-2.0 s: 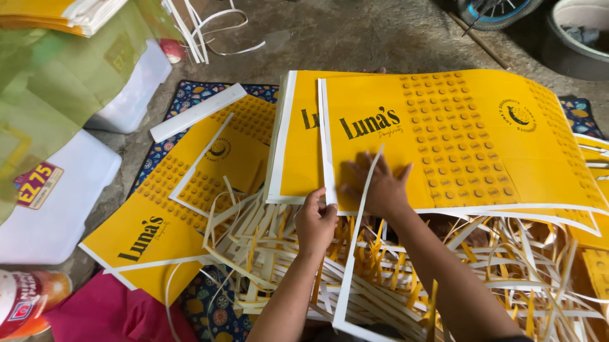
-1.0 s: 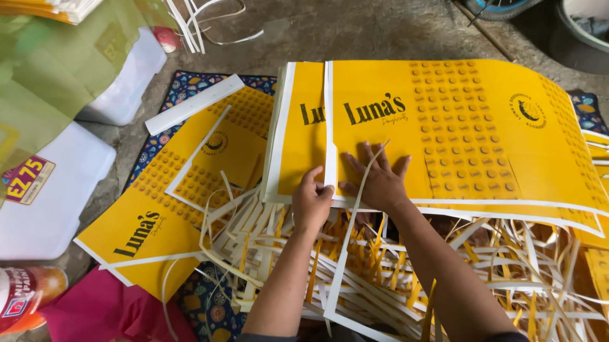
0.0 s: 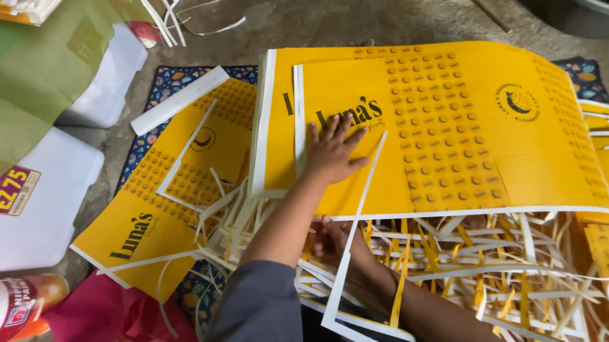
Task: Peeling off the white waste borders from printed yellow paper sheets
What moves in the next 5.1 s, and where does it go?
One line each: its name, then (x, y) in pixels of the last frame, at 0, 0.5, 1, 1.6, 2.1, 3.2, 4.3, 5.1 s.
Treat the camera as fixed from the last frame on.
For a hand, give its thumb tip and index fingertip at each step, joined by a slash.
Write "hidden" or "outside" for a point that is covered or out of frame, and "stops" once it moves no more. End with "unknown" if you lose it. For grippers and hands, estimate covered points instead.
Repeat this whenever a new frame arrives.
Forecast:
yellow Luna's printed sheet: (447, 133) (434, 134) (441, 135) (439, 134) (451, 141) (445, 160) (443, 158) (419, 160)
white paper border strip: (381, 217) (356, 222) (359, 218) (358, 218) (389, 217) (425, 241) (442, 242) (457, 252)
left hand: (368, 159)/(364, 130) (362, 161)/(365, 130) (367, 158)/(364, 129) (371, 156)/(365, 129) (368, 161)/(363, 129) (374, 149)/(371, 123) (456, 171)/(444, 136) (418, 174)/(409, 138)
right hand: (323, 216)/(318, 233) (320, 216)/(313, 233) (315, 221)/(315, 232) (311, 219)/(318, 233) (399, 213)/(393, 222) (431, 244)/(415, 248) (456, 241)/(448, 251) (483, 263)/(470, 261)

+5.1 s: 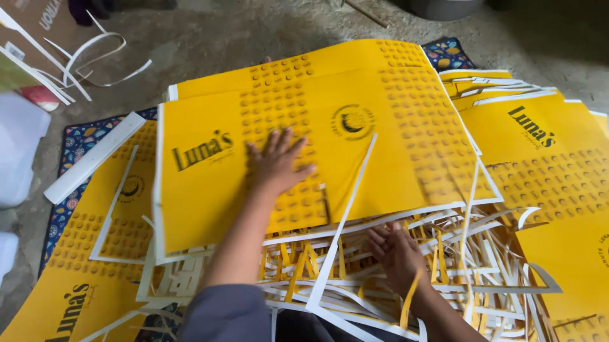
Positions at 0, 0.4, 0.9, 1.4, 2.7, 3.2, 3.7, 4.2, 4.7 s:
yellow Luna's printed sheet: (319, 152) (284, 166) (280, 166) (282, 163) (268, 144) (272, 135) (268, 137) (275, 141) (274, 140)
white paper border strip: (376, 222) (376, 228) (379, 229) (393, 233) (386, 259) (369, 228) (370, 236) hidden hidden
left hand: (315, 164)/(304, 135) (318, 146)/(313, 117) (366, 156)/(356, 127) (369, 156)/(358, 124) (365, 149)/(343, 118) (355, 167)/(347, 134) (353, 170)/(346, 137) (350, 182)/(347, 148) (348, 185)/(346, 151)
right hand: (397, 225)/(388, 227) (380, 228)/(373, 237) (378, 222)/(378, 236) (381, 232)/(381, 248) (391, 254)/(391, 272) (361, 224)/(357, 230) (368, 232)/(363, 242) (368, 219)/(363, 226) (378, 220)/(369, 230)

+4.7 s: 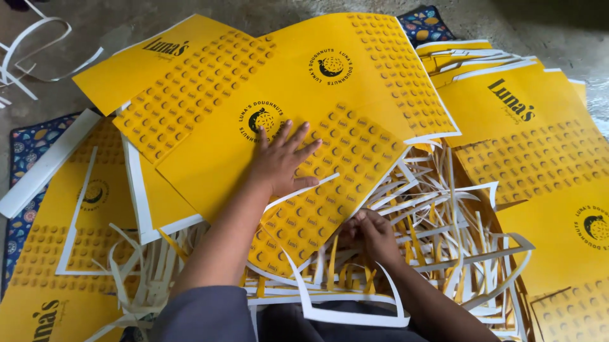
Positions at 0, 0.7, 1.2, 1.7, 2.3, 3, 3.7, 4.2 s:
yellow Luna's printed sheet: (238, 136) (239, 138) (234, 141) (234, 137) (224, 153) (228, 153) (237, 128) (275, 119)
left hand: (321, 181)/(318, 142) (323, 182)/(320, 142) (300, 205)/(308, 161) (304, 202)/(309, 158) (308, 92)/(286, 86) (327, 215)/(311, 174) (336, 191)/(319, 149) (328, 208)/(339, 172)
right hand: (356, 213)/(348, 224) (356, 225)/(357, 238) (393, 196)/(377, 205) (384, 198)/(382, 208) (377, 306)/(382, 295) (440, 139)/(426, 143) (381, 266)/(365, 261) (430, 170)/(422, 178)

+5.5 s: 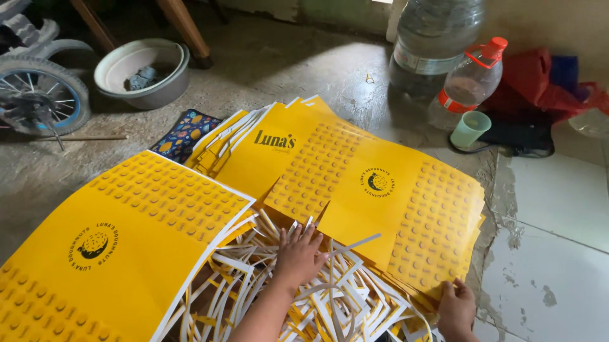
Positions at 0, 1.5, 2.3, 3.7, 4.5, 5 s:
yellow Luna's printed sheet: (352, 182) (222, 248) (222, 248) (222, 248) hidden hidden
yellow Luna's printed sheet: (81, 266) (81, 266) (82, 283) (54, 300) (104, 291) (99, 290)
left hand: (328, 252)/(322, 234) outside outside outside outside outside
right hand: (449, 282)/(456, 280) (327, 203)/(331, 188) (154, 338)/(121, 328) (79, 336)/(75, 340) (118, 330)/(86, 328) outside

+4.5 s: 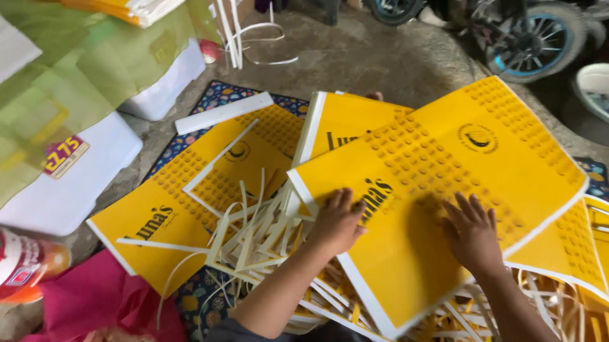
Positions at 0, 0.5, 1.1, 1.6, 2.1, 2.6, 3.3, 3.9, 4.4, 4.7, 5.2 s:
yellow Luna's printed sheet: (442, 190) (446, 187) (447, 190) (442, 185) (450, 191) (451, 192) (461, 194) (463, 188) (465, 188) (466, 182) (473, 174)
left hand: (365, 228)/(363, 199) (295, 186)/(294, 183) (303, 189)/(296, 185) (297, 189)/(297, 191) (290, 184)/(282, 185) (335, 240)/(331, 243) (333, 240)/(325, 238) (349, 249)/(337, 238) (353, 252)/(336, 238) (354, 230)/(341, 209) (343, 208)/(331, 190)
right hand: (445, 224)/(444, 201) (394, 210)/(398, 186) (369, 204)/(372, 178) (343, 198)/(348, 173) (347, 192)/(355, 169) (369, 185)/(365, 171) (385, 200)/(387, 182) (382, 217)/(390, 192) (381, 216)/(391, 191) (393, 198)/(400, 175) (368, 207)/(370, 183)

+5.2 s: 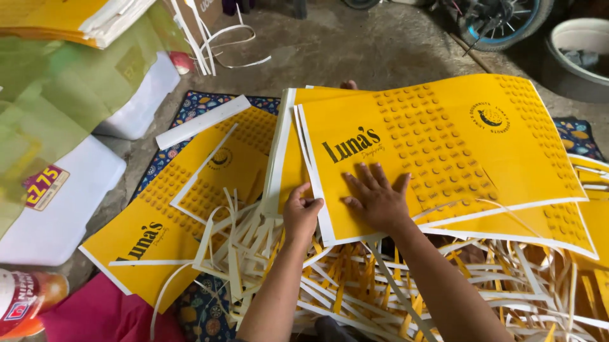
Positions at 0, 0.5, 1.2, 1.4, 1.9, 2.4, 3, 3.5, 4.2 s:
yellow Luna's printed sheet: (442, 150) (444, 151) (442, 153) (443, 152) (449, 154) stops
left hand: (321, 201)/(308, 184) (320, 203)/(300, 192) (329, 236)/(313, 222) (327, 235)/(312, 222) (321, 221)/(310, 208) (317, 205)/(308, 191) (315, 208)/(307, 193) (321, 220)/(313, 206) (406, 179)/(404, 156)
right hand: (342, 197)/(344, 173) (343, 197)/(346, 173) (341, 197)/(345, 174) (341, 196)/(345, 172) (332, 203)/(338, 174) (327, 203)/(336, 165) (327, 204)/(336, 165) (337, 219)/(337, 191) (422, 222)/(411, 238)

